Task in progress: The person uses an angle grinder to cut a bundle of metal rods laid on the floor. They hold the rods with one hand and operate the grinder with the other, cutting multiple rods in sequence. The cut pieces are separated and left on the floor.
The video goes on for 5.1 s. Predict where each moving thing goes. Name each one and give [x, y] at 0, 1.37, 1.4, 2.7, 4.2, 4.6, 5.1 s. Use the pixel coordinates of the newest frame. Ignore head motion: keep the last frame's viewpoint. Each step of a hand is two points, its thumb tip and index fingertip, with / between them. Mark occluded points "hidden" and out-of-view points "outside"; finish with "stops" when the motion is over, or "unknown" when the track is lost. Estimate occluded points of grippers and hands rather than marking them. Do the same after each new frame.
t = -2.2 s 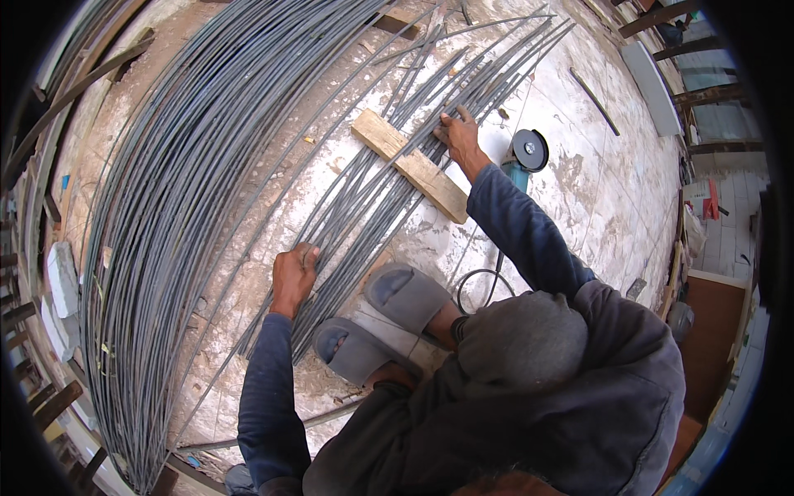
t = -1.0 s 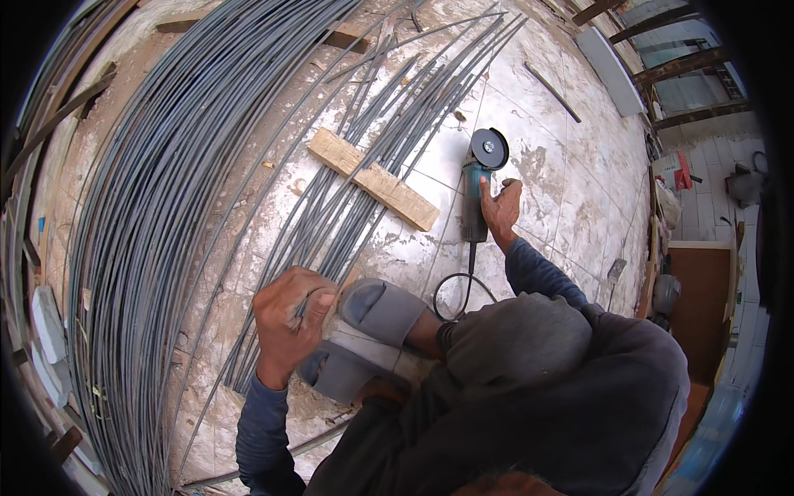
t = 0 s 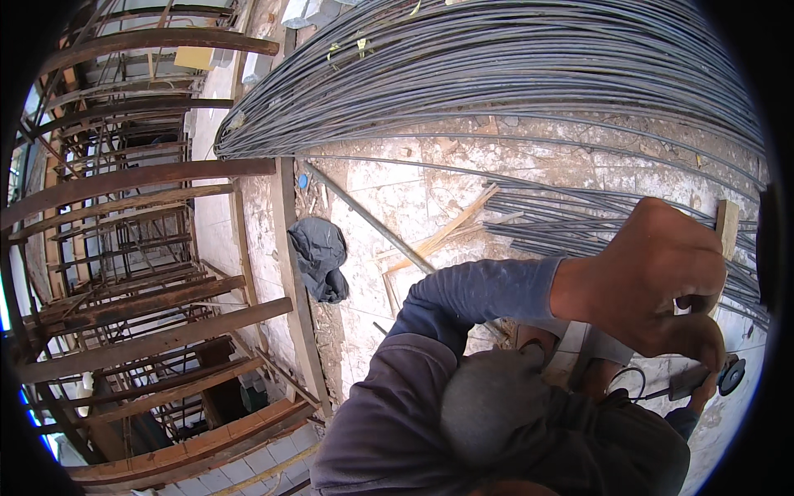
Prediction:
teal angle grinder: [710, 378] [744, 279] [746, 281] [745, 273] [736, 319] stops
long thin steel rod: [595, 202] hidden hidden hidden [652, 223] stops
left hand: [706, 376]/[685, 304] [672, 326]/[672, 266] [672, 328]/[674, 268] [668, 316]/[677, 260] [603, 205]/[592, 197] stops
right hand: [718, 367]/[713, 364] [728, 255]/[712, 244] [730, 256]/[713, 244] [711, 238]/[741, 258] [721, 327]/[742, 297] stops

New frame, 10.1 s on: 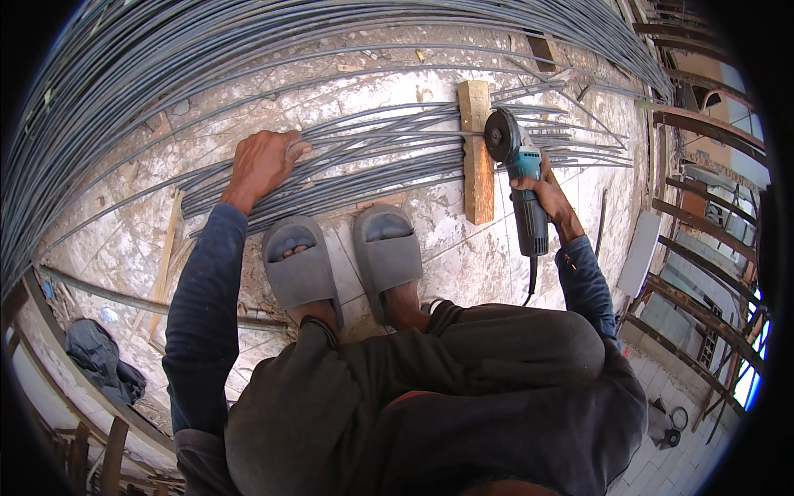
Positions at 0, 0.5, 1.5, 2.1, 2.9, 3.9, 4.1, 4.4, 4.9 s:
right hand: [516, 184]/[526, 152] [515, 178]/[525, 148] [516, 179]/[526, 148] [515, 171]/[527, 139] [517, 177]/[526, 146] [515, 174]/[535, 137] [515, 174]/[535, 137] [516, 178]/[526, 145] [515, 181]/[527, 147]

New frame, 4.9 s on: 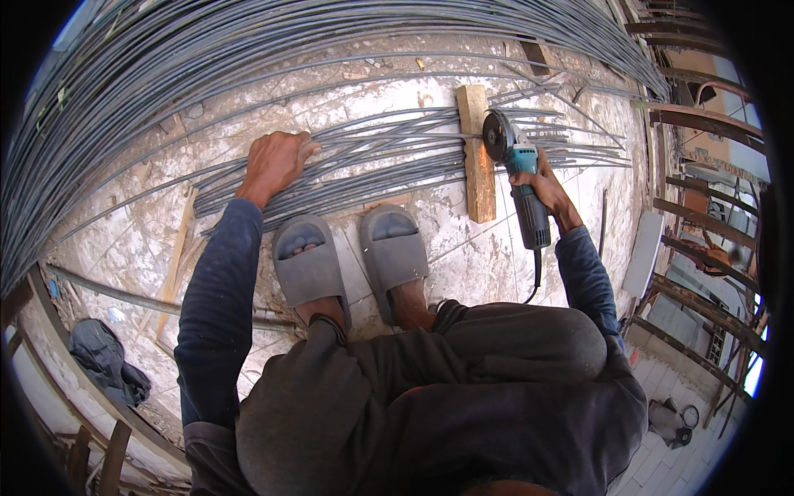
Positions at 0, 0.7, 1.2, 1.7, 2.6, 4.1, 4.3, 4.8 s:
teal angle grinder: [524, 171] [522, 169] [522, 168] [522, 167] [539, 194] [534, 202] [531, 202] [525, 214]
long thin steel rod: [390, 139] [389, 139] [389, 139] [390, 138] [395, 138] [380, 128] [376, 128] [378, 134]
left hand: [316, 146]/[304, 147] [317, 148]/[304, 146] [317, 148]/[305, 145] [316, 148]/[304, 144] [305, 148]/[290, 152] [290, 141]/[277, 147] [287, 143]/[274, 150] [286, 148]/[268, 155]
right hand: [515, 180]/[525, 148] [514, 176]/[524, 145] [514, 178]/[524, 147] [514, 177]/[524, 146] [536, 192]/[547, 191] [542, 206]/[524, 190] [538, 207]/[521, 193] [530, 217]/[513, 203]

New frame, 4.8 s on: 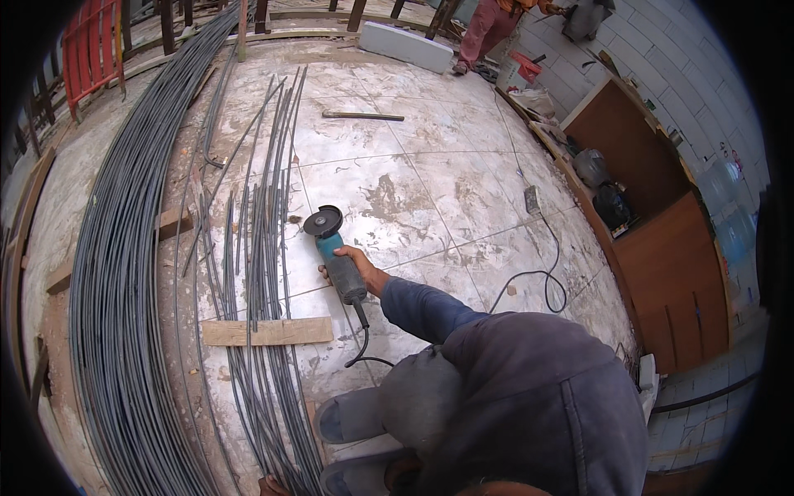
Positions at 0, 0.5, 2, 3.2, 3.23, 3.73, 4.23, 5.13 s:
left hand: [270, 482]/[277, 487] [269, 472]/[275, 480] outside [277, 477]/[275, 481] [276, 477]/[275, 482] [276, 473]/[278, 475] [278, 476]/[277, 481] [279, 480]/[278, 487]
right hand: [336, 249]/[322, 262] [337, 270]/[353, 269] [380, 410]/[368, 414] [379, 399]/[367, 426] [377, 399]/[366, 426] [382, 400]/[364, 420] [382, 405]/[366, 423] [382, 416]/[370, 427]

